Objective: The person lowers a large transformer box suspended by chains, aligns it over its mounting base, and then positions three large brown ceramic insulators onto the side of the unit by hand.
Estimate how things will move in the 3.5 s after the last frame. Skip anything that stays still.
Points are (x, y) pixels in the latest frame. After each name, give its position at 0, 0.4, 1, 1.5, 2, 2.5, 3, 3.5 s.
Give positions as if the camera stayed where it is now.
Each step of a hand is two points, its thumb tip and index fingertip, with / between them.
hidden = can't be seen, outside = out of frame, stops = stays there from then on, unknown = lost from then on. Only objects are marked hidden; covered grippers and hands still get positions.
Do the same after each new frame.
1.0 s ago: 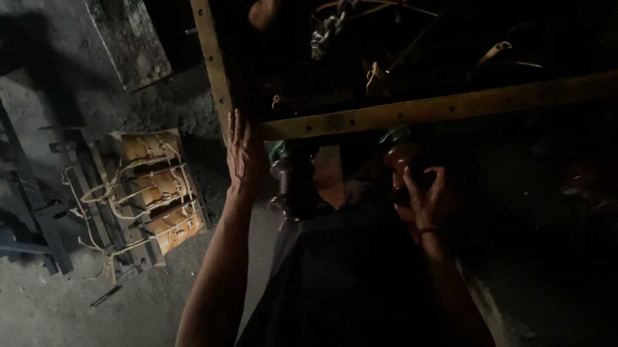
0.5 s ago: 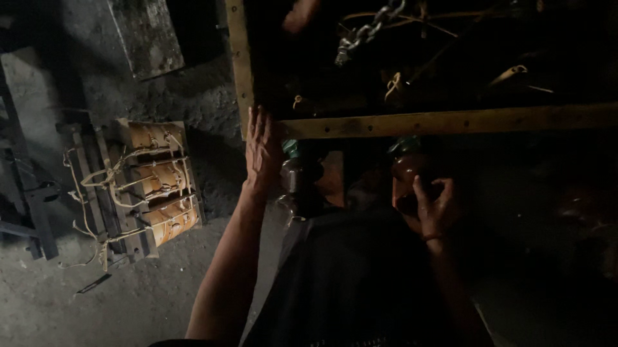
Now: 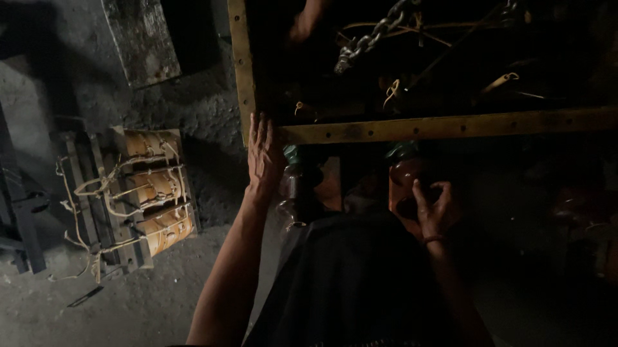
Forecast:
left hand: (273, 140)/(267, 117) (275, 138)/(268, 118) (273, 137)/(267, 116) (273, 139)/(266, 116) (263, 146)/(262, 126) (268, 148)/(264, 125) (264, 149)/(263, 129) (266, 146)/(257, 124)
right hand: (415, 183)/(431, 187) (415, 181)/(430, 187) (415, 181)/(429, 187) (412, 182)/(427, 185) (390, 211)/(405, 185) (402, 188)/(418, 189) (402, 186)/(417, 186) (404, 197)/(408, 184)

